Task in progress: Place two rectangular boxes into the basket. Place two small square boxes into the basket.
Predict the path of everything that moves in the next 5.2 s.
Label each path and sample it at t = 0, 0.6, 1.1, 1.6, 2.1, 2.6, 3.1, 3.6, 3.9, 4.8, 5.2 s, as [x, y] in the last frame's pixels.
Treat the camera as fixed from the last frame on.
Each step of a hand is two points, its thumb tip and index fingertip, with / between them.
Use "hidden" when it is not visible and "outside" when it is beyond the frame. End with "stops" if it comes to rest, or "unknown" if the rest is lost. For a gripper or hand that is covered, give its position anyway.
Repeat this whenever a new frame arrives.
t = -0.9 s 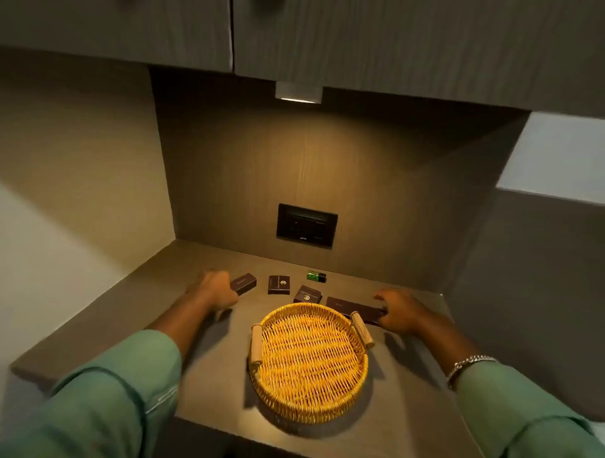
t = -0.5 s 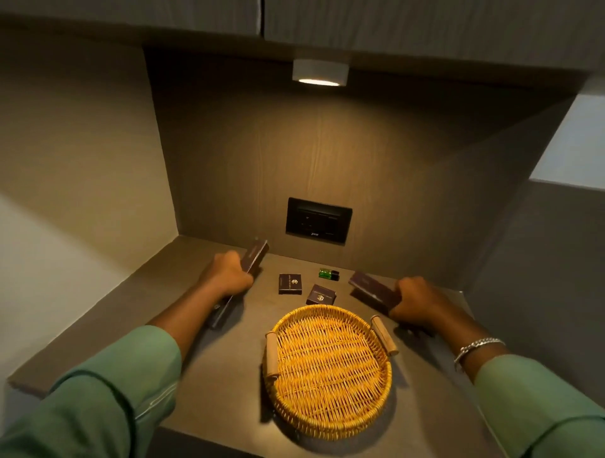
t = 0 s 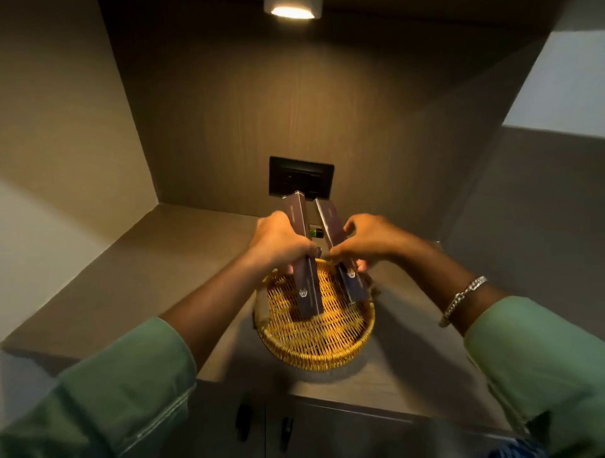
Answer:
narrow long brown box: [302, 255] [287, 304] [283, 296] [277, 284] [280, 294] [275, 290] stops
wide long brown box: [340, 250] [335, 290] [336, 292] [337, 291] [337, 287] stops
small square brown box: [276, 240] [276, 240] [276, 240] [276, 240] [276, 240] [277, 243] [279, 241] [292, 243] [316, 224] [311, 304] [319, 305]
small square brown box: [305, 251] [305, 251] [305, 251] [305, 251] [305, 251] [307, 233] [310, 207] [308, 268] [306, 314] [321, 337] [324, 338]
left hand: [314, 251]/[291, 227] [297, 290]/[281, 240] [315, 311]/[298, 282] [318, 333]/[310, 327] [289, 270]/[277, 240] [284, 220]/[275, 198] [282, 240]/[282, 227] [302, 249]/[305, 237] [333, 231]/[322, 217] [313, 306]/[312, 288] [325, 313]/[311, 289]
right hand: [329, 262]/[339, 240] [326, 298]/[330, 279] [323, 299]/[330, 283] [324, 292]/[330, 277] [322, 266]/[333, 259] [298, 256]/[301, 239] [297, 201]/[301, 202] [312, 279]/[318, 286] [318, 307]/[323, 303] [318, 340]/[324, 322] [317, 344]/[321, 327]

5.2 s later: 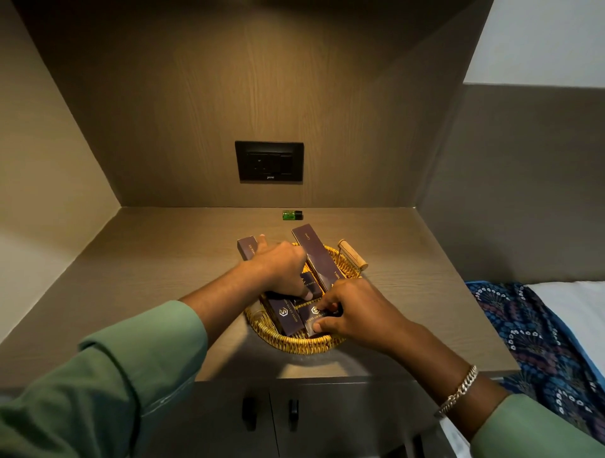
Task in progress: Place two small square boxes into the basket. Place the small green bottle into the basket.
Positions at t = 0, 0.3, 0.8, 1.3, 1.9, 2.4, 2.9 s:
small square brown box: [308, 286] [288, 280] stops
small square brown box: [318, 317] [301, 309] stops
small green bottle with black cap: [292, 215] [292, 215] [291, 214] [288, 214] [281, 259] [271, 264] [271, 264]
left hand: [315, 293]/[298, 272] [305, 242]/[295, 232] [267, 295]/[259, 286] [258, 299]/[252, 282] [245, 278]/[241, 266] [246, 278]/[242, 266] [222, 276]/[218, 264]
right hand: [312, 324]/[313, 307] [319, 257]/[317, 255] [297, 222]/[295, 216] [296, 216]/[290, 209] [285, 257]/[275, 250] [303, 235]/[302, 221] [326, 259]/[326, 266]

